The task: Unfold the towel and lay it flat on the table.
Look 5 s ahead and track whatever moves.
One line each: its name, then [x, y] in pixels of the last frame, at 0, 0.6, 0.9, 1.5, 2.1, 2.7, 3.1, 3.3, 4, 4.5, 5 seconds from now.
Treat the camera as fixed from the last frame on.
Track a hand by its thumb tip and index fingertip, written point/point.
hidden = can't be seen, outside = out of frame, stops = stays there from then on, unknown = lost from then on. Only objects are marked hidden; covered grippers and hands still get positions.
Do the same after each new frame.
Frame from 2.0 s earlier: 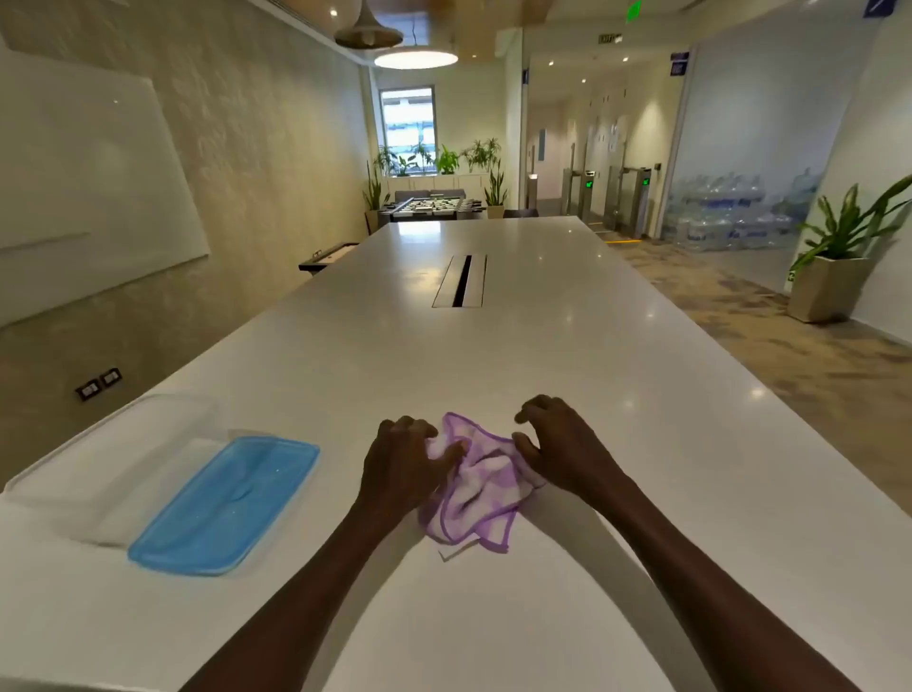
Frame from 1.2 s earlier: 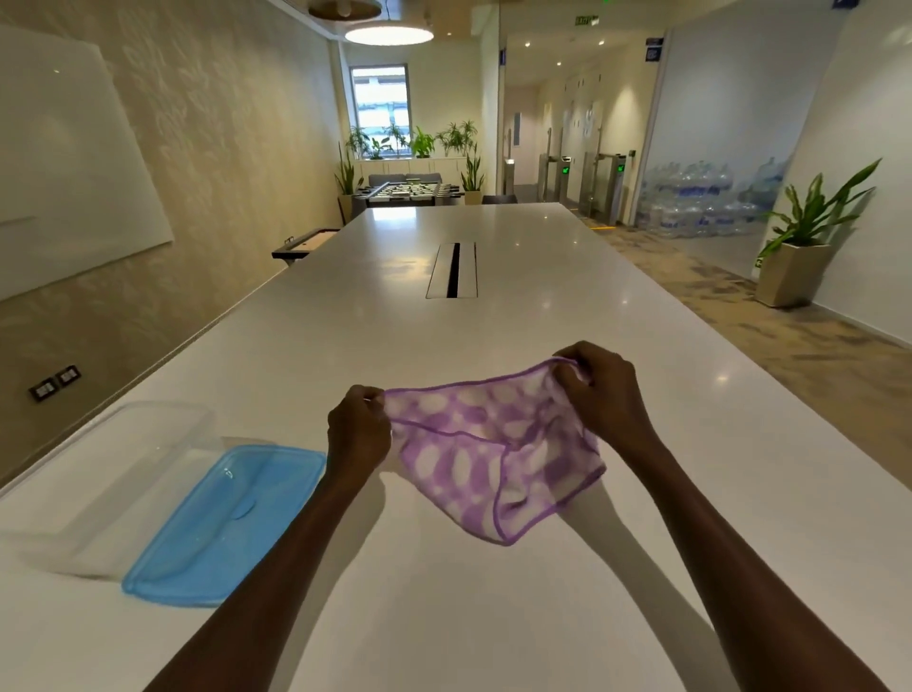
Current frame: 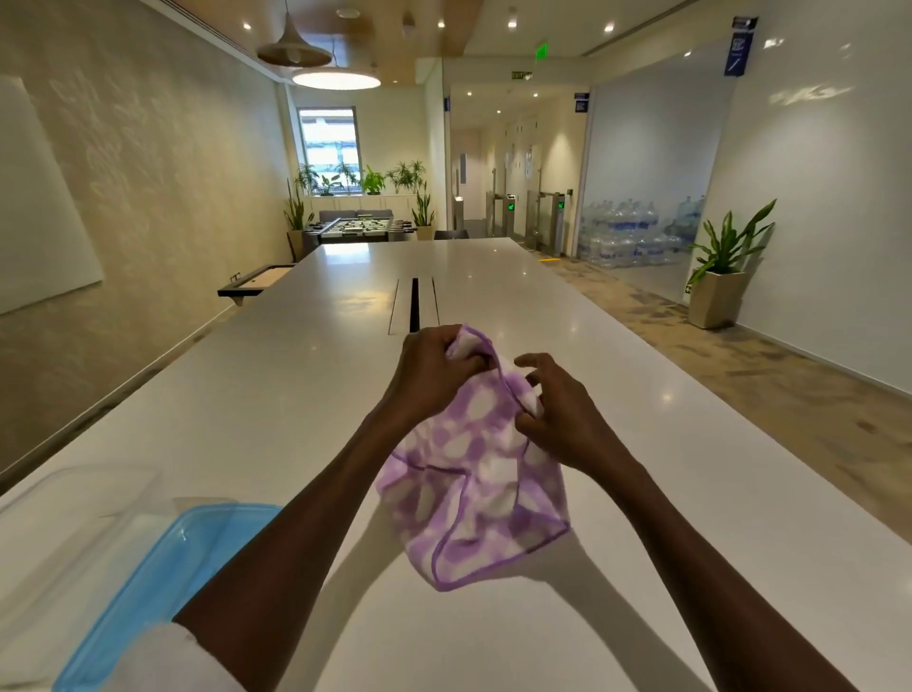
purple and white patterned towel: [473, 478] [442, 391] [433, 381] [483, 402] [483, 401] [478, 324] [457, 289] [458, 293] [450, 317] [443, 380] [437, 463]
left hand: [490, 358]/[489, 351] [418, 233]/[409, 235] [417, 207]/[416, 226] [485, 313]/[501, 276] [476, 262]/[490, 252] [398, 260]/[374, 240] [343, 208]/[329, 193] [321, 185]/[337, 168] [306, 194]/[304, 178] [331, 225]/[341, 217] [362, 378]/[367, 376]
right hand: [512, 414]/[516, 362] [533, 343]/[535, 318] [519, 309]/[493, 330] [483, 280]/[459, 248] [478, 210]/[484, 215] [546, 130]/[546, 136] [552, 134]/[552, 140] [555, 139]/[550, 140] [563, 148]/[557, 151] [533, 206]/[526, 211] [494, 368]/[498, 373]

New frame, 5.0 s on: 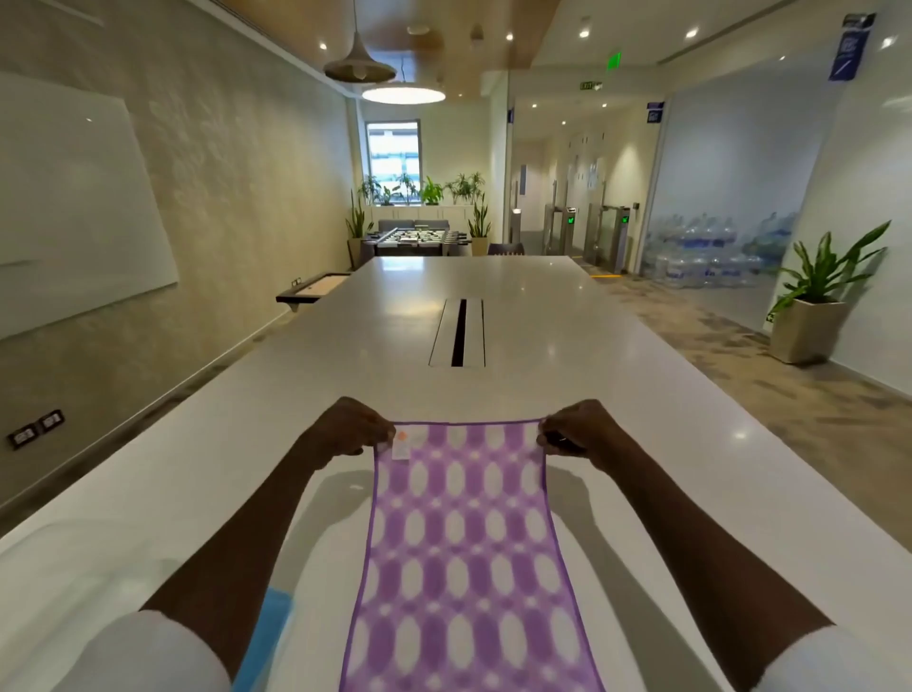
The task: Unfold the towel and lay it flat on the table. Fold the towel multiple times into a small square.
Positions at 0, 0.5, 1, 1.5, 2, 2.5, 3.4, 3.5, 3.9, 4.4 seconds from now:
purple and white patterned towel: [465, 564] [465, 572] [467, 617] [467, 617] [467, 617] [468, 609] [480, 617] [477, 644] [486, 689] [469, 603]
left hand: [386, 436]/[391, 433] [406, 464]/[407, 455] [453, 567]/[450, 540] [477, 674]/[456, 590] outside/[478, 663] outside [367, 689]/[378, 689] outside [331, 656]/[361, 643] [361, 511]/[377, 524]
right hand: [544, 435]/[549, 441] [525, 463]/[529, 440] [492, 560]/[498, 525] [499, 669]/[505, 597] outside outside outside outside [639, 654]/[617, 637] [565, 504]/[553, 511]

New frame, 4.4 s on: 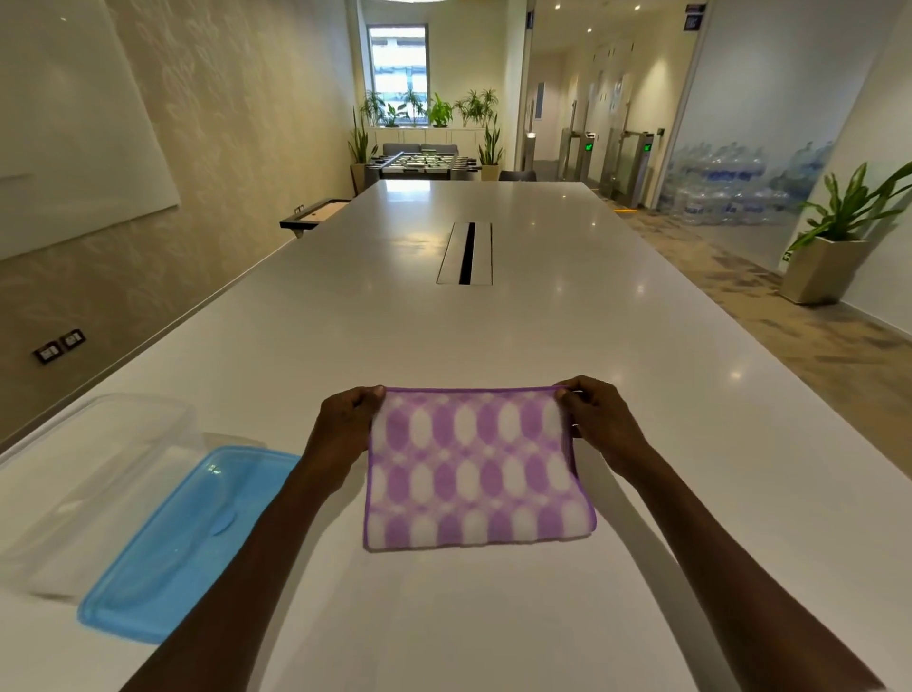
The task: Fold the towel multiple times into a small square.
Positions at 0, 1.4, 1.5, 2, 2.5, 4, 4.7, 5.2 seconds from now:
left hand: [379, 389]/[393, 401] [439, 440]/[425, 409] [440, 441]/[424, 410] [409, 423]/[406, 399] [408, 425]/[396, 391] [387, 398]/[395, 406] stops
right hand: [562, 391]/[551, 398] [463, 453]/[478, 411] [461, 457]/[478, 413] [536, 423]/[528, 407] [539, 413]/[540, 411] [540, 401]/[537, 413] stops

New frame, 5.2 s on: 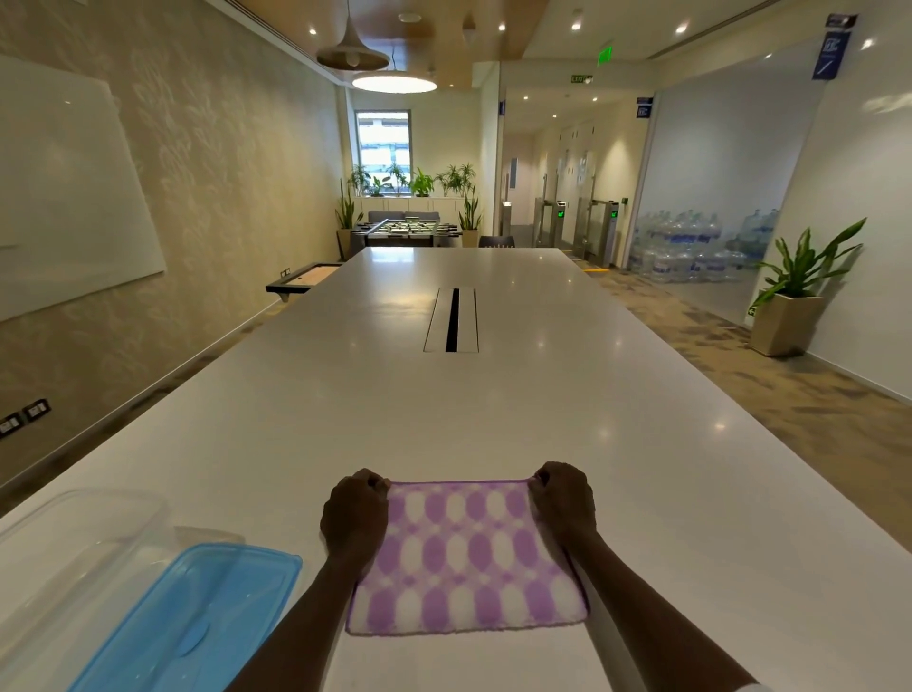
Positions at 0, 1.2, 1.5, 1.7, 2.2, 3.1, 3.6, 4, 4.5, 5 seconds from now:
purple and white patterned towel: [463, 556] [459, 556] [459, 556] [459, 556] [473, 569] [433, 563] [436, 572] [434, 580] [426, 590] [426, 590]
left hand: [382, 478]/[383, 489] [443, 512]/[414, 474] [460, 554]/[439, 532] [460, 572]/[436, 520] [491, 578]/[450, 532] [431, 469]/[427, 480] [399, 485]/[396, 499] [390, 501]/[387, 509] [423, 494]/[432, 493] [462, 538]/[467, 505]
right hand: [537, 482]/[536, 490] [460, 530]/[474, 486] [476, 571]/[480, 522] [479, 576]/[488, 527] [562, 602]/[589, 613] [447, 599]/[439, 595] [395, 677]/[400, 655] outside/[381, 684] [433, 615]/[436, 587] [376, 667]/[451, 554]

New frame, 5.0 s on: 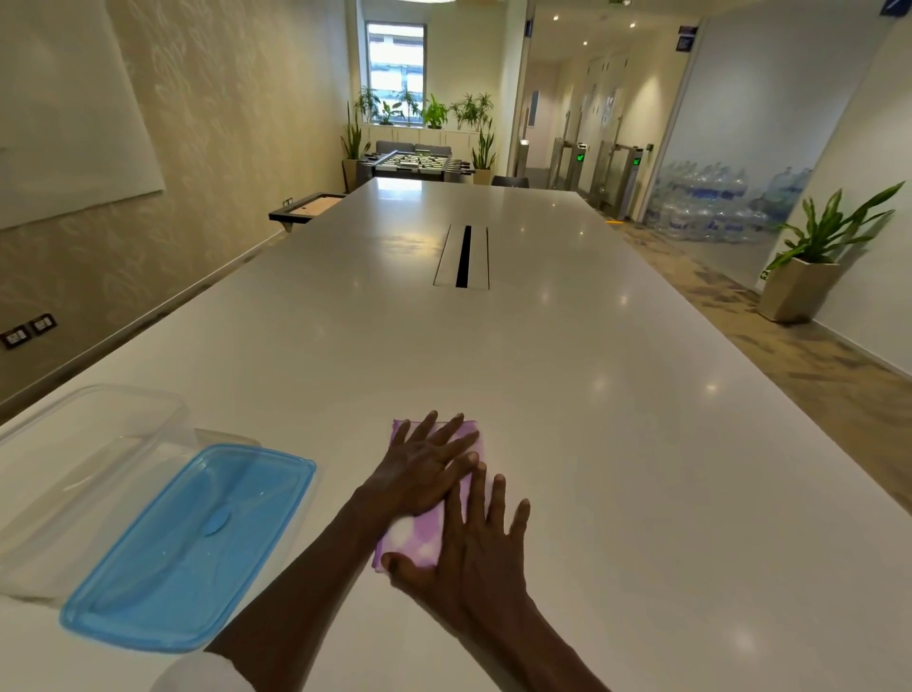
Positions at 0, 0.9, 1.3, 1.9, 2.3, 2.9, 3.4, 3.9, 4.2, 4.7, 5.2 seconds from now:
purple and white patterned towel: [430, 497] [430, 497] [430, 497] [455, 511] [461, 504] [456, 503] stops
left hand: [469, 455]/[474, 427] [462, 490]/[487, 483] [464, 487]/[485, 486] [428, 495]/[453, 479] [424, 464]/[433, 495] [417, 449]/[420, 466] [410, 455]/[405, 472] [405, 461]/[408, 463] [416, 457]/[405, 432] [440, 485]/[435, 447] [445, 473]/[449, 441]
right hand: [387, 555]/[459, 467] [492, 566]/[457, 544] [481, 563]/[466, 546] [520, 480]/[512, 488] [507, 466]/[506, 476] [502, 460]/[499, 468] [492, 458]/[496, 464] [486, 462]/[484, 469] [495, 449]/[484, 451] [463, 493]/[449, 455] [459, 480]/[454, 463]

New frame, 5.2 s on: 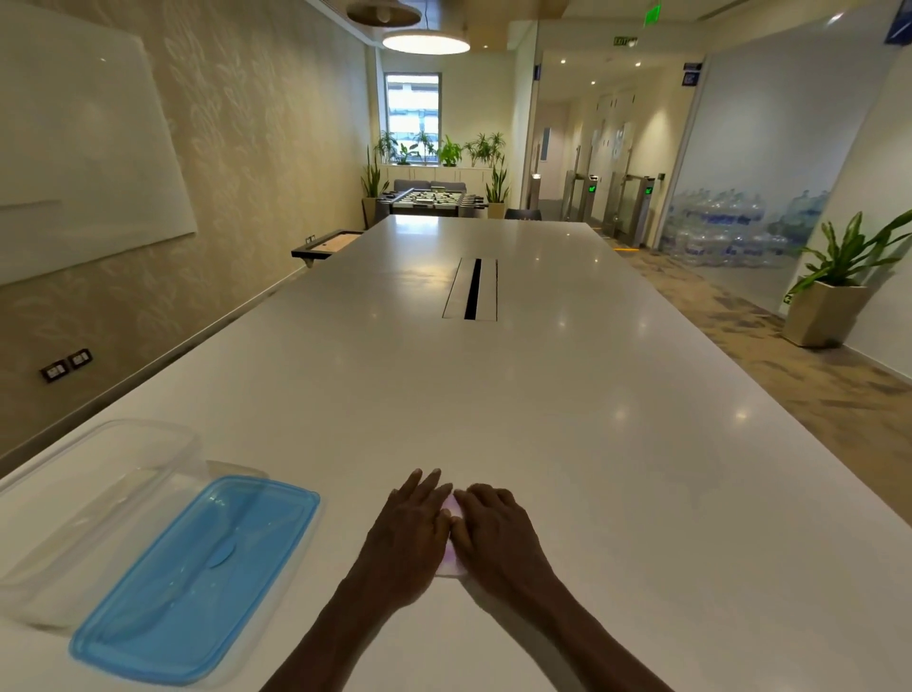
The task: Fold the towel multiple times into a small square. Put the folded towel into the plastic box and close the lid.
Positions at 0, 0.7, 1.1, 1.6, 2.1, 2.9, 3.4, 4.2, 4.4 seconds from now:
purple and white patterned towel: [449, 534] [465, 531] [467, 531] [480, 530] [475, 530] [475, 530] [475, 530] [467, 502] [437, 484]
left hand: [445, 506]/[450, 473] [445, 509]/[438, 480] [466, 526]/[449, 476] [480, 527]/[468, 477] [469, 504]/[462, 466] [406, 476]/[396, 464] [416, 516]/[418, 518] [442, 493]/[449, 495] [412, 472]/[421, 475]
right hand: [459, 512]/[456, 496] [497, 501]/[500, 470] [489, 514]/[494, 489] [510, 483]/[511, 470] [483, 498]/[494, 466] [572, 477]/[557, 502] [528, 521]/[544, 542] [498, 506]/[507, 527] [469, 490]/[471, 501]

